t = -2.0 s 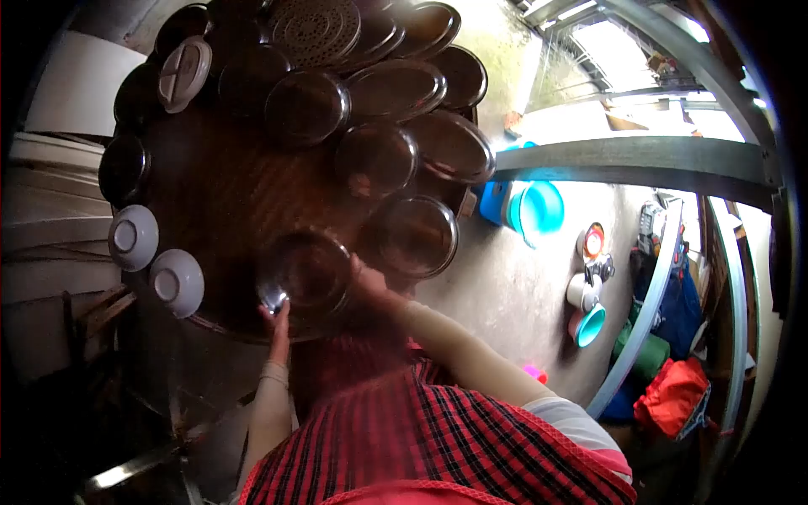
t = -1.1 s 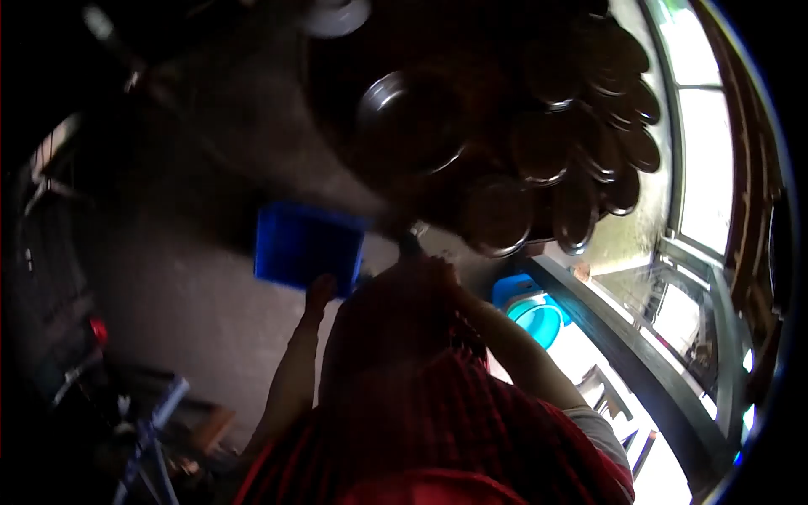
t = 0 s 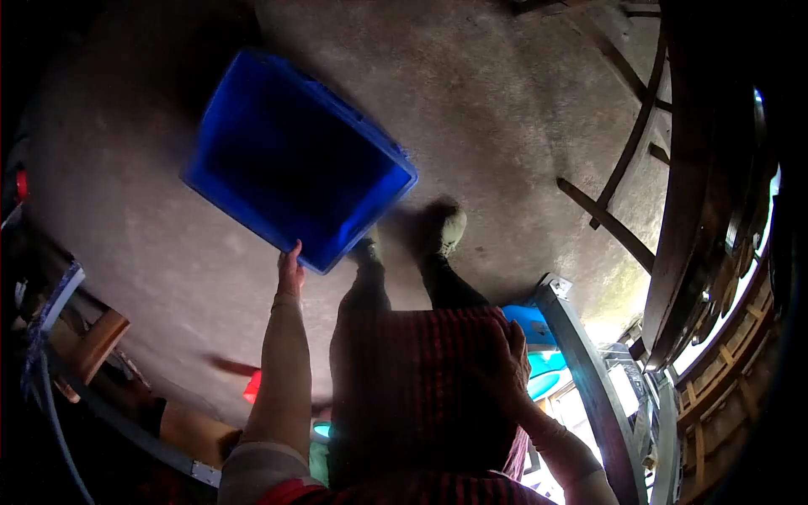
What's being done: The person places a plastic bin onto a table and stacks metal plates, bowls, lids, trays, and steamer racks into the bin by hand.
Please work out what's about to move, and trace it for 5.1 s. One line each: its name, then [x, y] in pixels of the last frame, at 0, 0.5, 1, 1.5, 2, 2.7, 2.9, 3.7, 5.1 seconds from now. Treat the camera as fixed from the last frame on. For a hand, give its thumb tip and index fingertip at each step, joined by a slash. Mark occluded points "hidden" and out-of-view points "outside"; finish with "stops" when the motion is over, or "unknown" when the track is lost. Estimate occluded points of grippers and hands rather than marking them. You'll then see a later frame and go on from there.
blue plastic bin: [298, 162] [248, 194] [171, 413] hidden hidden hidden hidden hidden [749, 117]
left hand: [297, 241]/[297, 234] [198, 284]/[196, 286] outside/[147, 496] unknown
right hand: [478, 361]/[496, 322] [489, 402]/[498, 375] [738, 279]/[757, 258] unknown

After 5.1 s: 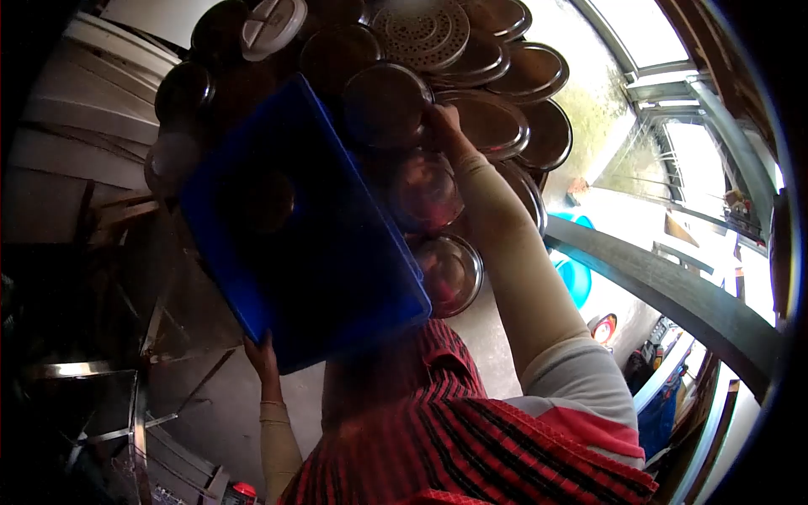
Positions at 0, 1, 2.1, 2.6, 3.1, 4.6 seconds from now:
blue plastic bin: [300, 227] [279, 216] stops
round steel plate: [388, 105] [394, 271] [373, 282] [329, 323] [293, 329] [295, 347]
round steel plate: [444, 274] [454, 277] [407, 284] [324, 289] [286, 314] [307, 312]
round steel plate: [424, 192] [424, 192] [424, 192] [424, 192] [426, 189] [297, 351]
left hand: [267, 329]/[250, 322] [354, 308]/[340, 248] [326, 302]/[320, 264] [282, 352]/[273, 324] [255, 374]/[237, 342] [234, 355]/[244, 338]
right hand: [416, 113]/[421, 110] [480, 309]/[499, 284] [450, 397]/[447, 388] [387, 399]/[375, 389] [448, 200]/[462, 206] [351, 396]/[338, 386]

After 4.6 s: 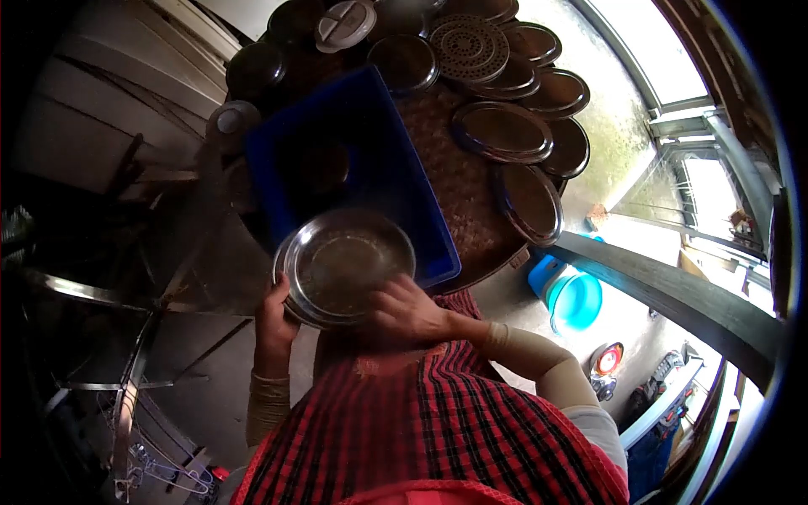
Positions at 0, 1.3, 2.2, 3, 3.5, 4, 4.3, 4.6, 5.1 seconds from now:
blue plastic bin: [343, 177] [343, 177] [352, 194] [363, 183] [335, 194] [343, 193] [352, 190] [336, 193] [336, 193]
round steel plate: [341, 273] [363, 233] hidden hidden hidden hidden hidden hidden hidden
round steel plate: [343, 270] [363, 231] hidden hidden hidden hidden hidden hidden hidden
round steel plate: [350, 264] [357, 226] [394, 223] [394, 223] hidden hidden hidden hidden hidden
round steel plate: [564, 146] [564, 146] [564, 146] [594, 166] [373, 240] [387, 222] stops
round steel plate: [403, 63] [403, 63] [403, 63] [403, 63] [403, 63] [403, 63] [403, 63] [403, 66] [421, 64]
left hand: [281, 272]/[294, 261] [320, 218]/[333, 211] [328, 257]/[326, 248] [349, 288]/[346, 277] [338, 284]/[336, 271] [348, 281]/[345, 269] [352, 279]/[346, 269] [358, 274]/[346, 267] [341, 257]/[331, 251]
right hand: [385, 323]/[376, 309] [360, 266]/[350, 255] [551, 166]/[558, 172] [607, 183]/[606, 187] [407, 275]/[394, 267] [402, 249]/[392, 240] [433, 110]/[430, 106] [429, 94]/[427, 83] [444, 63]/[437, 63]

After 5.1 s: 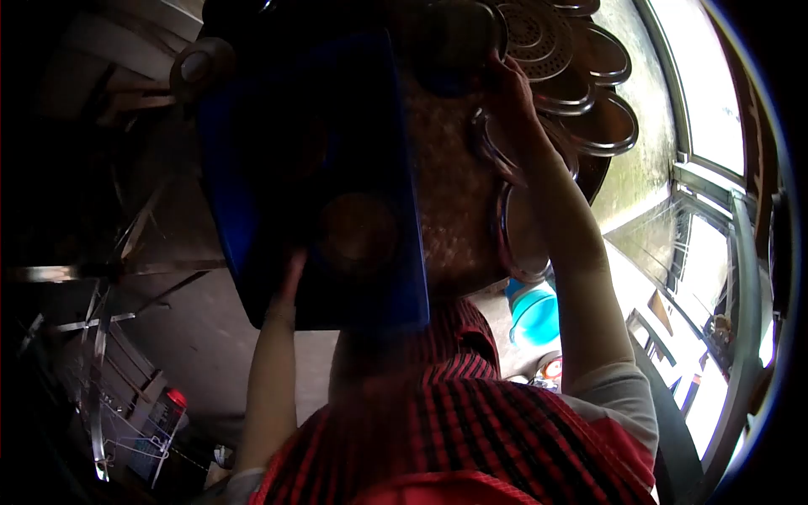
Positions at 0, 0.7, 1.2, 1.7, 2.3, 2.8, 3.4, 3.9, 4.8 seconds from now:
round steel plate: [357, 232] [328, 320] [473, 434] hidden hidden [490, 426] [419, 364] [405, 359] [358, 238]
round steel plate: [460, 45] [503, 356] [512, 417] [523, 425] [525, 445] [525, 414] [451, 464] [401, 421] [355, 250]
left hand: [305, 247]/[295, 235] [250, 338]/[241, 304] [433, 443]/[440, 435] [505, 487]/[504, 486] [500, 471]/[500, 466] [476, 436]/[483, 421] [370, 389]/[374, 380] [341, 376]/[344, 372] [303, 233]/[297, 213]
right hand: [493, 54]/[481, 49] [522, 371]/[518, 354] [515, 404]/[533, 395] [515, 419]/[513, 413] [513, 437]/[510, 430] [514, 404]/[515, 403] [430, 464]/[432, 460] [453, 399]/[482, 375] [361, 255]/[362, 241]

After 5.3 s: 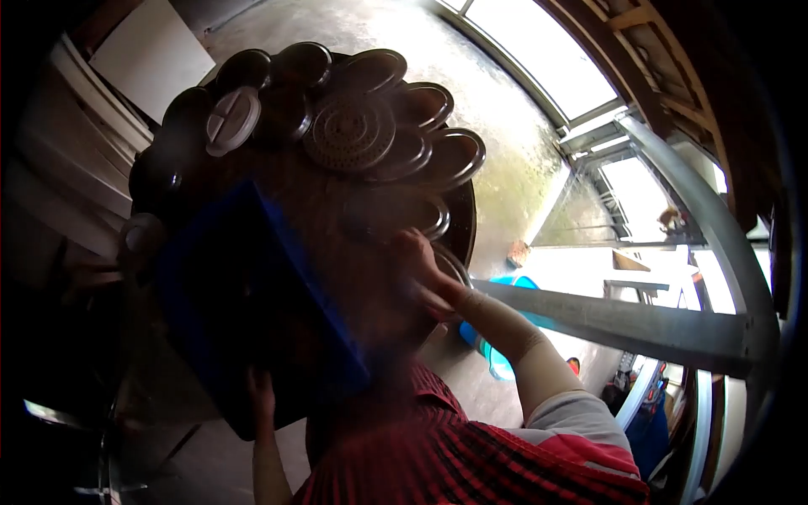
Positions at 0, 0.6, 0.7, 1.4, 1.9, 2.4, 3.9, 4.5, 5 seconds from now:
blue plastic bin: [259, 309] [262, 314] [258, 315] [282, 309] [290, 294] [291, 289] [273, 295] [282, 293] [268, 278]
round steel plate: [158, 177] [158, 177] [158, 177] [158, 177] [158, 177] [158, 177] [130, 172] [315, 320] [317, 305]
left hand: [266, 372]/[256, 362] [374, 365]/[363, 367] [378, 363]/[364, 364] [393, 319]/[382, 305] [300, 464]/[298, 456] [252, 413]/[251, 405] [114, 187]/[119, 181] [283, 341]/[294, 341] [146, 154]/[144, 151]
right hand: [392, 247]/[390, 241] [384, 152]/[390, 144] [376, 154]/[380, 144] [384, 280]/[383, 258] [357, 396]/[362, 375] [350, 382]/[357, 371] [223, 352]/[231, 333] [223, 349]/[228, 340] [221, 341]/[238, 331]

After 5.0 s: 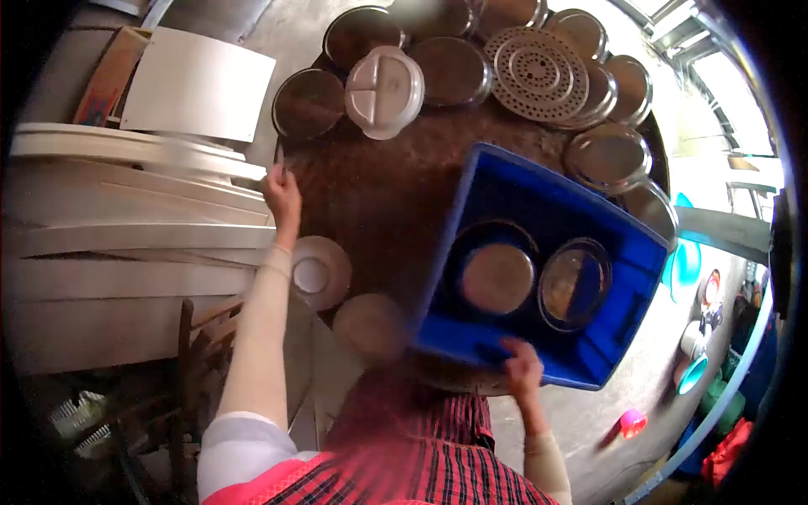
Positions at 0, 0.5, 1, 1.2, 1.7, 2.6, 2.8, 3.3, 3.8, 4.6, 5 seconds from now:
round steel plate: [309, 104] [308, 107] [444, 282] [480, 302] [571, 300] [576, 282] stops
white divided tray: [384, 92] [384, 92] [384, 92] [384, 92] [384, 92] [384, 92] [389, 90] [383, 102] [388, 172] stops
round steel plate: [448, 72] [448, 72] [448, 72] [448, 72] [448, 72] [448, 72] [448, 72] [448, 72] [448, 72] [441, 65] [582, 299]
left hand: [290, 171]/[283, 168] [275, 116]/[277, 116] [379, 312]/[377, 308] [427, 351]/[428, 346] [489, 337]/[502, 333] [437, 120]/[432, 108] [425, 90]/[386, 72] [372, 109]/[344, 106] [373, 134]/[357, 116] [403, 78]/[398, 63] [553, 317]/[556, 316]
right hand: [504, 355]/[514, 336] [549, 317]/[555, 310] [549, 338]/[505, 312] [534, 351]/[515, 335] [580, 337]/[574, 328] [525, 354]/[525, 356] [525, 356]/[526, 354] [525, 358]/[528, 349] [523, 365]/[527, 350] [527, 355]/[530, 351] [522, 355]/[526, 355]

